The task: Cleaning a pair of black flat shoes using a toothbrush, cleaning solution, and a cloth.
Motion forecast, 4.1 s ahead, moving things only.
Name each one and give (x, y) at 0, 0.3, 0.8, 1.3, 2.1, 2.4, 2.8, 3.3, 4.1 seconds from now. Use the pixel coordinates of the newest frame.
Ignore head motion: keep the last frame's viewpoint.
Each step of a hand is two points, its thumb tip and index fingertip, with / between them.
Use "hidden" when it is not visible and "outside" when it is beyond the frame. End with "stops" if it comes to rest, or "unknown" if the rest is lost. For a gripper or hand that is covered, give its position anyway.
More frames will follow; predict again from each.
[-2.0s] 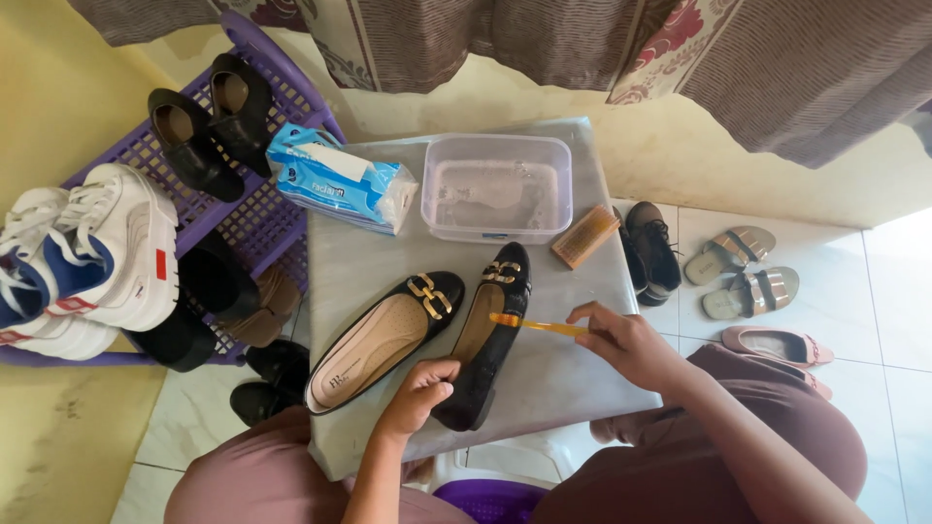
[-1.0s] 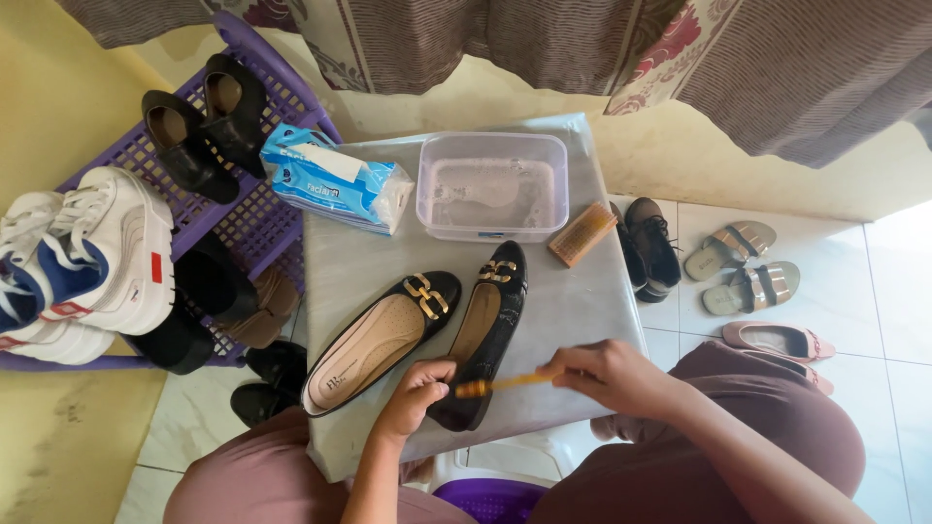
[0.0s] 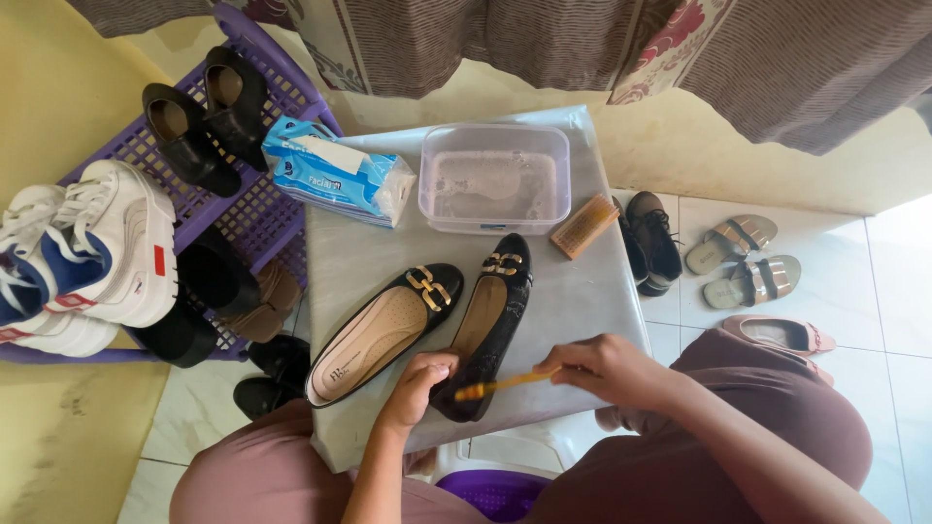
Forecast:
orange toothbrush: (515, 381) (531, 331) (573, 200) (562, 192) (552, 202) (551, 210) (552, 208) (549, 204) (559, 202)
black flat shoe with gold buckle: (486, 327) (486, 329) (488, 327) (488, 327) (489, 361) (504, 352) (506, 353) (530, 336) (529, 338)
left hand: (445, 372)/(439, 385) (454, 367)/(441, 389) (455, 370)/(445, 392) (452, 385)/(457, 392) (434, 386)/(476, 361) (454, 354)/(466, 357) (433, 336)/(443, 366) (443, 335)/(445, 369) (455, 337)/(449, 372)
right hand: (558, 382)/(545, 373) (572, 342)/(560, 331) (608, 237)/(598, 210) (588, 217)/(577, 197) (583, 213)/(568, 204) (584, 217)/(568, 207) (582, 222)/(569, 208) (587, 223)/(572, 206) (602, 232)/(586, 211)

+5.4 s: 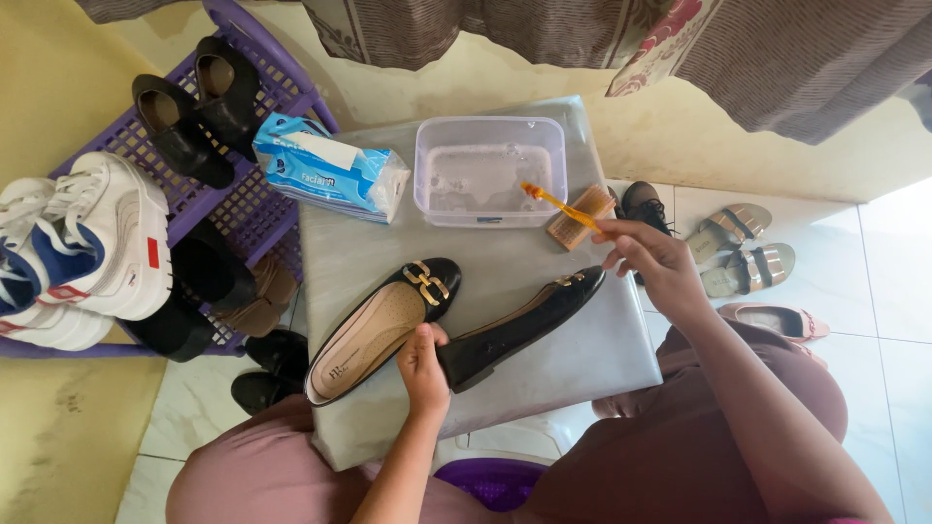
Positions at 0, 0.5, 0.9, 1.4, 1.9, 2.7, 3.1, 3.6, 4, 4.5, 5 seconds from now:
orange toothbrush: (568, 211) (548, 296) (524, 349) (523, 355) (512, 358) (539, 336) (549, 327) (582, 307) (592, 306) (555, 331) (560, 254)
left hand: (417, 322)/(444, 352) (399, 325)/(444, 356) (394, 325)/(441, 354) (393, 327)/(441, 356) (388, 329)/(439, 345) (384, 330)/(432, 348) (380, 328)/(426, 349) (388, 333)/(432, 345) (383, 329)/(427, 351) (382, 328)/(425, 350) (396, 328)/(431, 356)
right hand: (619, 236)/(599, 224) (605, 298)/(579, 288) (577, 340)/(558, 333) (573, 346)/(555, 339) (561, 351)/(542, 343) (593, 329)/(573, 322) (609, 327)/(586, 319) (644, 315)/(619, 301) (654, 302)/(630, 297) (609, 324)/(592, 320) (611, 254)/(590, 246)

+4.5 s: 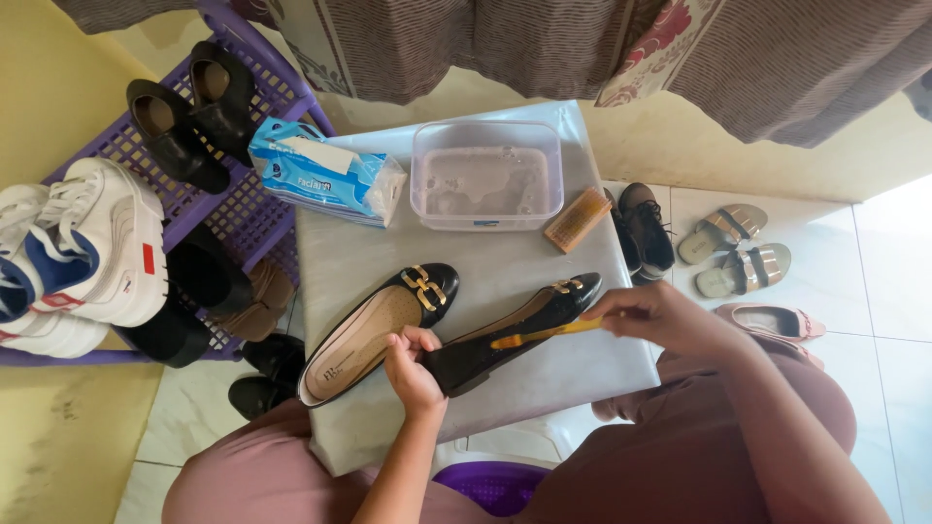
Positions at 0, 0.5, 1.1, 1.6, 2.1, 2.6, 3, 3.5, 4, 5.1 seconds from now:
orange toothbrush: (555, 332) (558, 257) (547, 284) stops
black flat shoe with gold buckle: (511, 333) (514, 335) (491, 344) (484, 353) (496, 364) stops
white tissue sheet: (319, 154) (319, 154) (319, 154) (289, 135) (521, 294) (557, 296) (567, 267) (549, 274) (521, 281) (511, 294)
left hand: (383, 332)/(426, 353) (397, 332)/(432, 359) (438, 380)/(449, 392) (464, 391)/(463, 404) (453, 350)/(397, 277) (472, 305)/(443, 275) (477, 302)/(469, 285) (465, 298)/(467, 289) (445, 319)/(449, 316) (449, 321)/(410, 263)
right hand: (608, 324)/(591, 321) (608, 255)/(588, 247) (401, 222)/(375, 191) (368, 182)/(314, 126) (563, 265)/(567, 215) (634, 279)/(641, 228) (637, 280)/(644, 259) (600, 305)/(604, 277) (584, 291)/(584, 278) (584, 270)/(585, 226)

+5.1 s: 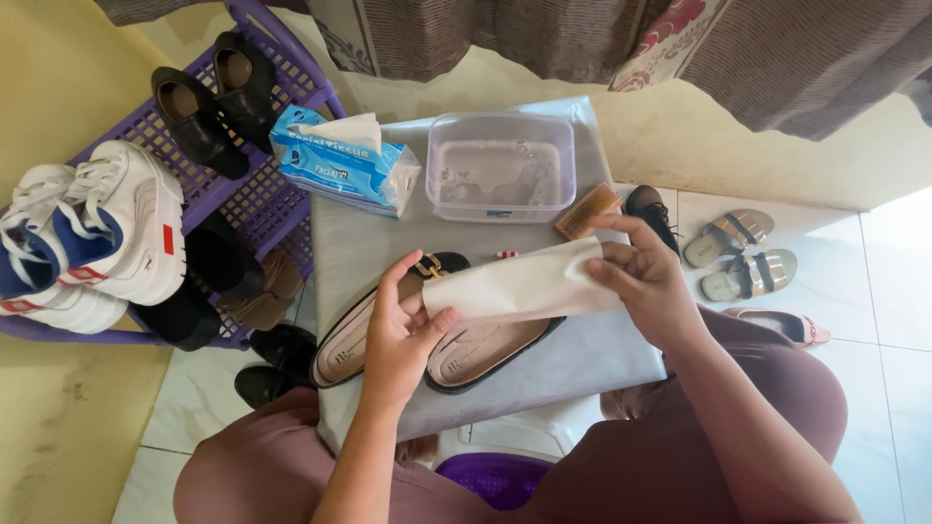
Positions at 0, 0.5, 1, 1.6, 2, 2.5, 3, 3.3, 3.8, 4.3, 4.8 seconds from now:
white tissue sheet: (518, 285) (515, 274) (518, 273) (533, 302) (551, 325) (554, 312) (540, 316) (517, 304) (518, 312) (519, 335) (514, 321)
left hand: (457, 310)/(419, 252) (456, 299)/(452, 282) (452, 293)/(448, 288) (480, 323)/(470, 300) (513, 335)/(529, 338) (522, 333)/(526, 335) (527, 335)/(519, 339) (510, 317)/(509, 321) (497, 313)/(500, 309) (491, 318)/(500, 302) (512, 324)/(506, 308)
right hand: (592, 264)/(594, 221) (580, 287)/(583, 252) (586, 276)/(588, 258) (607, 263)/(604, 260) (601, 270)/(592, 271) (601, 267)/(589, 265) (605, 254)/(558, 206) (526, 320)/(517, 299) (526, 316)/(519, 311) (543, 305)/(520, 310) (543, 297)/(518, 277)

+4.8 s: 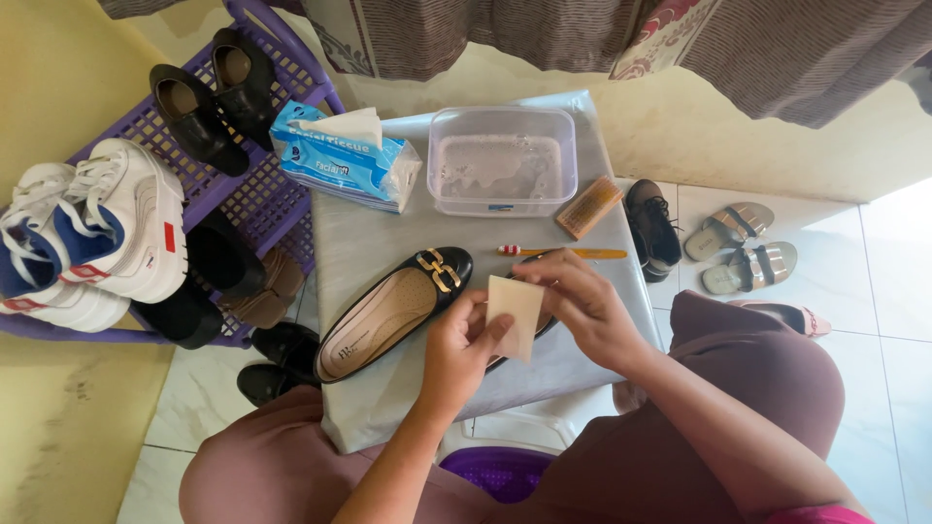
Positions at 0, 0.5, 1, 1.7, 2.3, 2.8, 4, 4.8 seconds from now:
black flat shoe with gold buckle: (542, 317) (542, 317) (542, 317) (542, 317) (504, 317) (508, 322) (464, 284) (485, 298)
white tissue sheet: (513, 316) (524, 320) (512, 318) (538, 294) (569, 266) (600, 244) (496, 267) (543, 242)
left hand: (511, 319)/(505, 303) (479, 303)/(493, 301) (491, 309)/(494, 288) (501, 335)/(488, 334) (452, 367)/(460, 356) (462, 379)/(470, 376) (427, 377)/(447, 360) (404, 386)/(441, 375)
right hand: (542, 292)/(515, 272) (533, 305)/(520, 310) (544, 322)/(512, 298) (547, 291)/(553, 282) (590, 264)/(582, 252) (618, 243)/(606, 222) (520, 297)/(504, 267) (563, 261)/(543, 241)

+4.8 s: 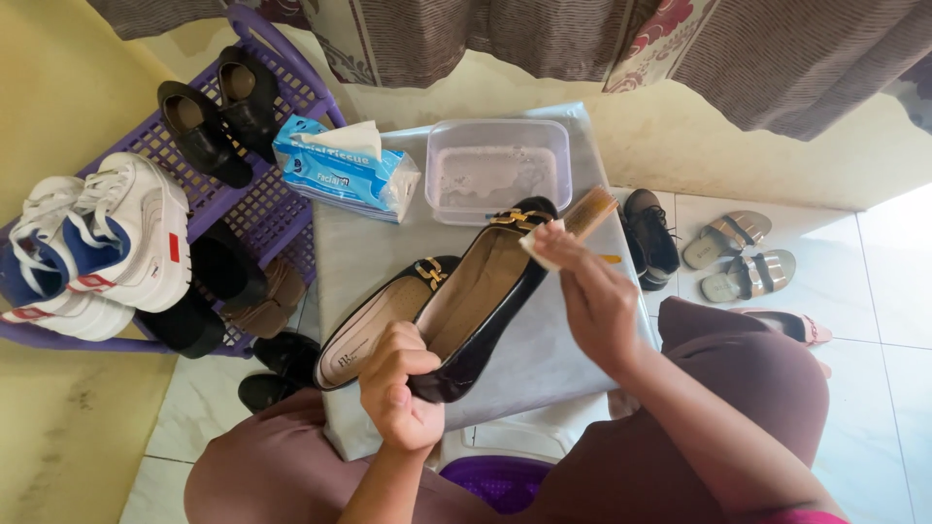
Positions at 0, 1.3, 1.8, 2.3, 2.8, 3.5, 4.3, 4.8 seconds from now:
black flat shoe with gold buckle: (482, 298) (500, 293) (500, 292) (502, 289) (489, 294) (476, 290) (480, 295) (475, 298)
white tissue sheet: (540, 246) (491, 349) (556, 245) (476, 344) (553, 246) (542, 325) (490, 405) (487, 396)
left hand: (405, 384)/(442, 375) (403, 372)/(425, 381) (399, 379)/(425, 387) (409, 369)/(433, 377) (398, 363)/(421, 370) (383, 364)/(413, 370) (376, 360)/(417, 370) (378, 359)/(422, 369)
right hand: (560, 264)/(540, 244) (498, 382)/(487, 376) (578, 264)/(559, 259) (487, 381)/(474, 373) (577, 266)/(558, 252) (552, 318)/(546, 267) (491, 406)/(466, 343) (494, 395)/(464, 341)

